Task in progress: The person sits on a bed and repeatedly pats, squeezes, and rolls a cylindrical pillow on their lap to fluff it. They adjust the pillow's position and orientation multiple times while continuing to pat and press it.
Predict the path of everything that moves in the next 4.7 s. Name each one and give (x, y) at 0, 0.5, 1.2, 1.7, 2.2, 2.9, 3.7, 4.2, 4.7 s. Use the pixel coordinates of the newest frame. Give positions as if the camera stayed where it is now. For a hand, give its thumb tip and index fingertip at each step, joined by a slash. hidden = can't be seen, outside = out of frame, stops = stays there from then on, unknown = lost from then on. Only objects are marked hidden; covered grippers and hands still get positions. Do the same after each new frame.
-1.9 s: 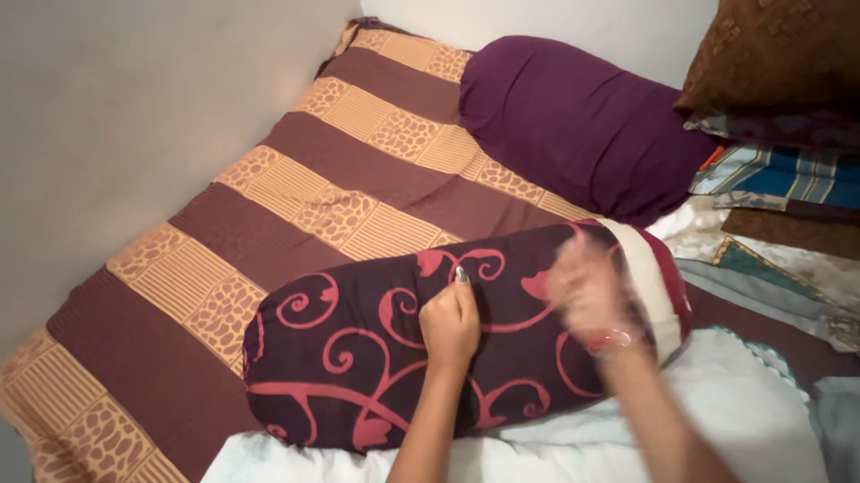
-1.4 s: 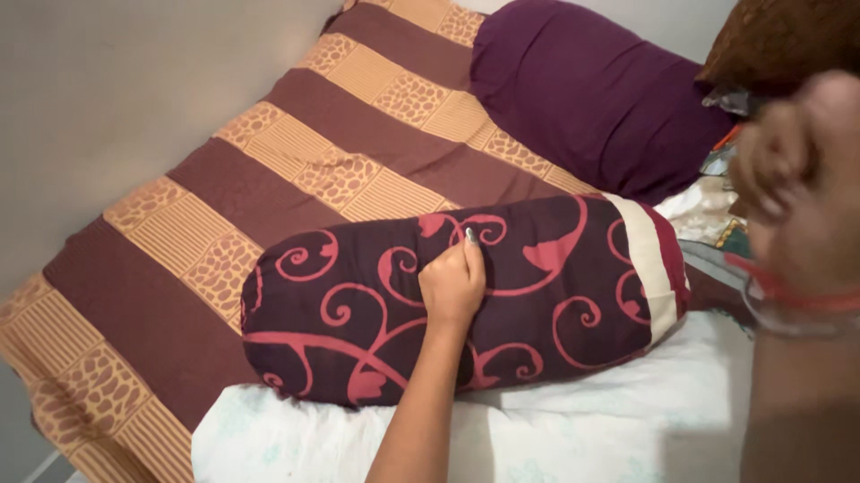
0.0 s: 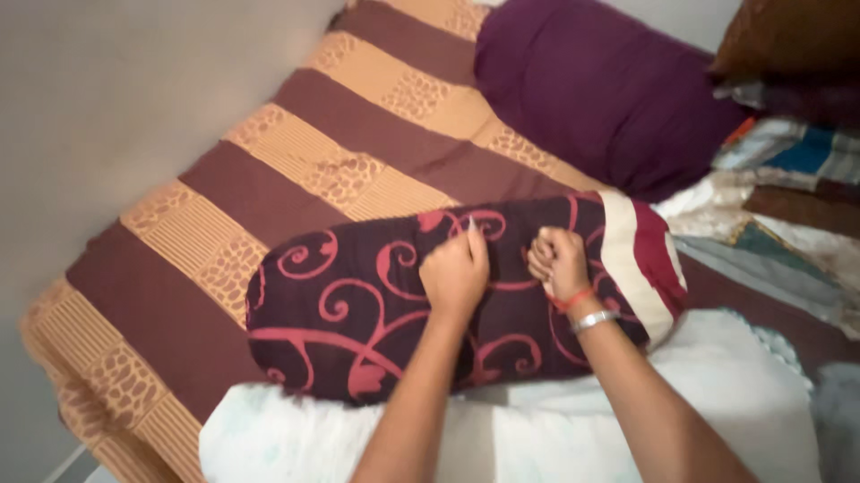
dark bolster pillow with pink swirls: (465, 298) (466, 300) (479, 297) (483, 303) (487, 302) (479, 288) (464, 306) (470, 321) (462, 314)
left hand: (479, 225)/(475, 250) (500, 246)/(502, 279) (211, 167)/(281, 212) (367, 259)/(381, 287) (215, 204)/(259, 244) (262, 236)/(312, 273) (386, 256)/(385, 284) (383, 260)/(384, 284) (378, 263)/(379, 285)
right hand: (548, 231)/(557, 257) (552, 231)/(558, 259) (521, 267)/(529, 294) (471, 229)/(492, 274) (434, 248)/(449, 271) (361, 252)/(375, 274) (485, 218)/(496, 245) (553, 253)/(562, 283) (679, 214)/(679, 217)

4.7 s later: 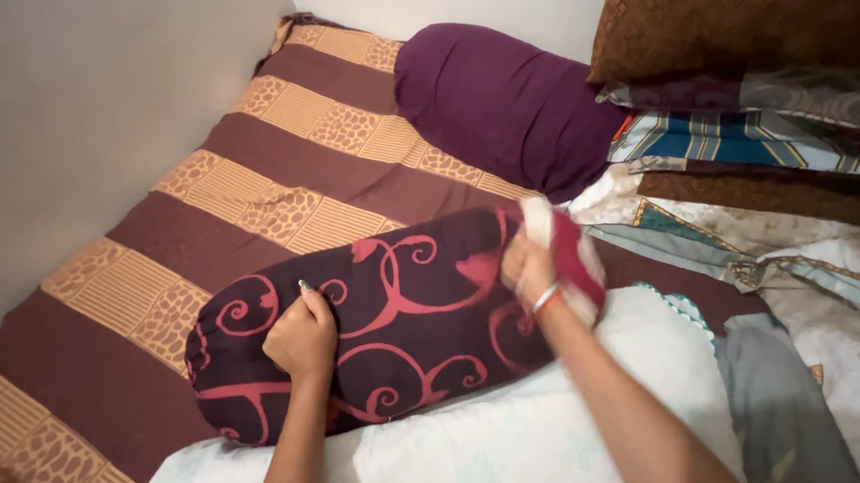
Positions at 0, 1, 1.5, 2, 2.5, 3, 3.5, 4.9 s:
dark bolster pillow with pink swirls: (395, 323) (382, 320) (401, 321) (399, 331) (400, 332) (401, 306) (404, 306) (406, 326)
left hand: (307, 290)/(314, 311) (437, 237)/(435, 264) (423, 245)/(407, 255) (286, 276)/(276, 288) (275, 302)/(268, 318) (240, 307)/(235, 321) (324, 188)/(318, 204) (407, 265)/(398, 292)
right hand: (565, 203)/(564, 205) (641, 105)/(632, 145) (482, 205)/(500, 208) (486, 212)/(501, 222) (522, 215)/(537, 213) (554, 179)/(562, 188) (556, 243)/(563, 254) (506, 234)/(515, 253)

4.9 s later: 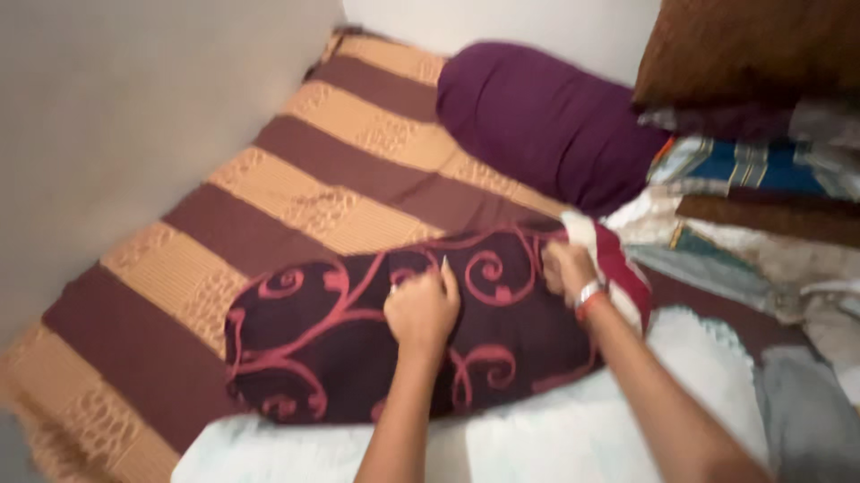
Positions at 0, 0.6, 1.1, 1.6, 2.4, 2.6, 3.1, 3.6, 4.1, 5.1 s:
dark bolster pillow with pink swirls: (438, 325) (451, 316) (448, 315) (453, 313) (456, 323) (455, 323) (441, 327) (430, 318) stops
left hand: (445, 263)/(433, 290) (429, 263)/(429, 294) (264, 255)/(284, 284) (323, 277)/(328, 300) (323, 265)/(326, 289) (330, 214)/(338, 241) (393, 263)/(401, 285) (387, 258)/(387, 283) (388, 255)/(394, 279) (384, 236)/(388, 277)
right hand: (546, 244)/(554, 263) (466, 277)/(467, 292) (448, 267)/(458, 289) (328, 256)/(334, 256) (422, 286)/(433, 298) (427, 276)/(433, 293) (481, 236)/(498, 258) (521, 232)/(529, 249) (551, 241)/(550, 260) (502, 246)/(504, 259)

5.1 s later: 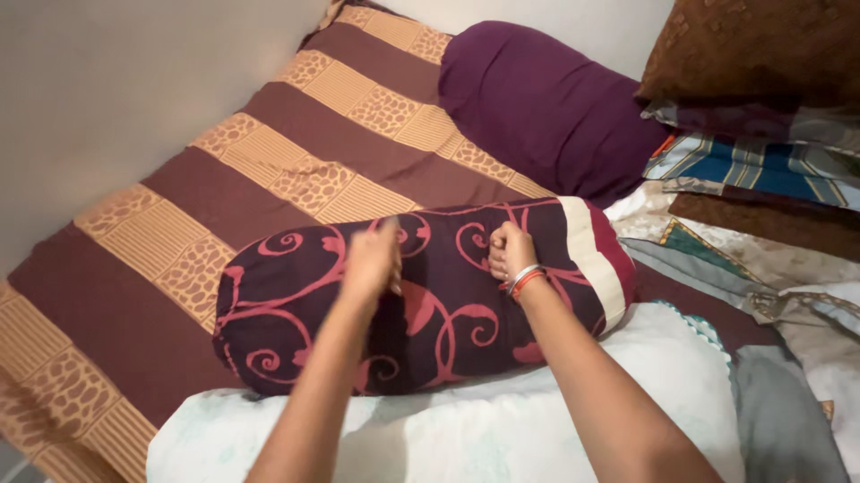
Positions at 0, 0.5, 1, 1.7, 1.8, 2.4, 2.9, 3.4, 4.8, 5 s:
dark bolster pillow with pink swirls: (425, 298) (433, 309) (433, 308) (434, 309) (430, 302) (434, 316) (462, 208) (431, 245) (395, 279) (389, 277)
left hand: (387, 212)/(390, 255) (273, 248)/(302, 291) (354, 180)/(400, 239) (409, 229)/(441, 266) (423, 226)/(451, 262) (401, 234)/(389, 245) (295, 194)/(294, 203) (147, 12)/(180, 6) (348, 2)/(358, 45) outside/(296, 4)
right hand: (503, 229)/(505, 243) (502, 235)/(503, 250) (507, 244)/(507, 258) (577, 222)/(577, 238) (578, 222)/(576, 237) (616, 251)/(630, 263) outside outside/(385, 50) outside/(399, 42) (348, 10)/(381, 77)

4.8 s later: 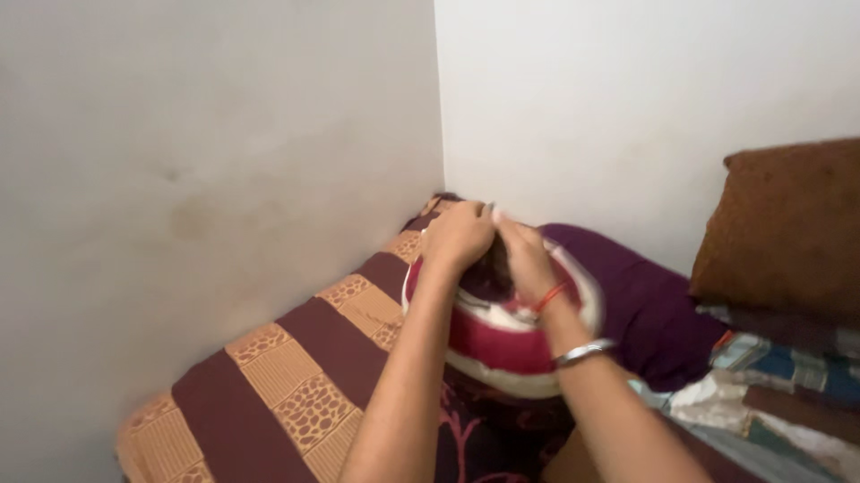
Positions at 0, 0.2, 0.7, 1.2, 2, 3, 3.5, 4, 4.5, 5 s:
dark bolster pillow with pink swirls: (500, 365) (495, 364) (501, 355) (487, 367) (462, 370) (479, 364) (478, 361) (478, 361) (479, 352) (488, 361)
left hand: (486, 213)/(483, 228) (443, 188)/(457, 210) (468, 241)/(467, 262) (457, 141)/(446, 165) (416, 249)/(417, 265) (439, 262)/(441, 281) (436, 267)/(432, 280) (431, 272)/(434, 289) (413, 310)/(395, 317) (410, 339)/(418, 343)
right hand: (512, 207)/(518, 239) (486, 217)/(501, 249) (515, 218)/(517, 251) (500, 251)/(509, 294) (471, 242)/(483, 269) (516, 273)/(516, 305) (458, 321)/(474, 344) (519, 228)/(539, 265) (477, 255)/(480, 283) (509, 255)/(517, 255)

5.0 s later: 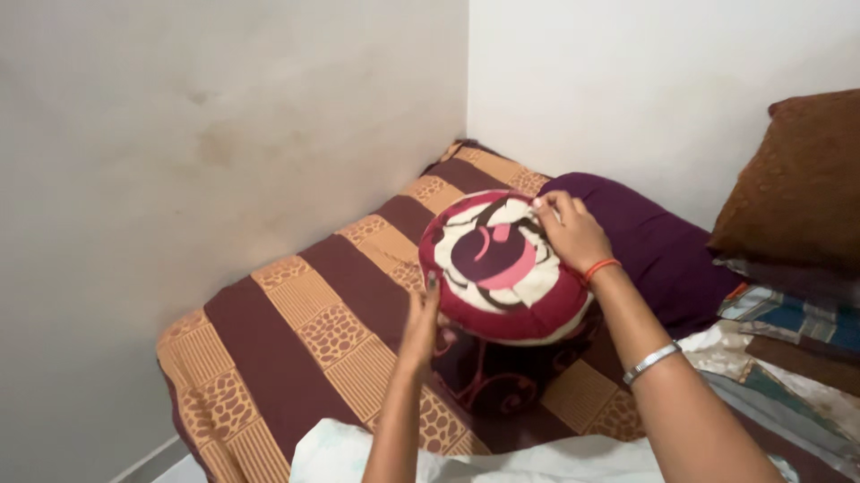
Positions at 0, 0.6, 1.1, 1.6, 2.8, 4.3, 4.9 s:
dark bolster pillow with pink swirls: (505, 306) (455, 299) (476, 303) (487, 297) (534, 311) (504, 318) (465, 315)
left hand: (429, 280)/(433, 286) (360, 147)/(369, 188) (422, 171)/(403, 188) (364, 232)/(377, 250) (561, 194)/(557, 219) (493, 175)/(482, 202) (388, 210)/(378, 213)
right hand: (537, 201)/(542, 202) (516, 197)/(485, 209) (553, 166)/(534, 181) (482, 156)/(500, 167) (600, 185)/(587, 198) (587, 194)/(603, 225) (586, 293)/(581, 297)

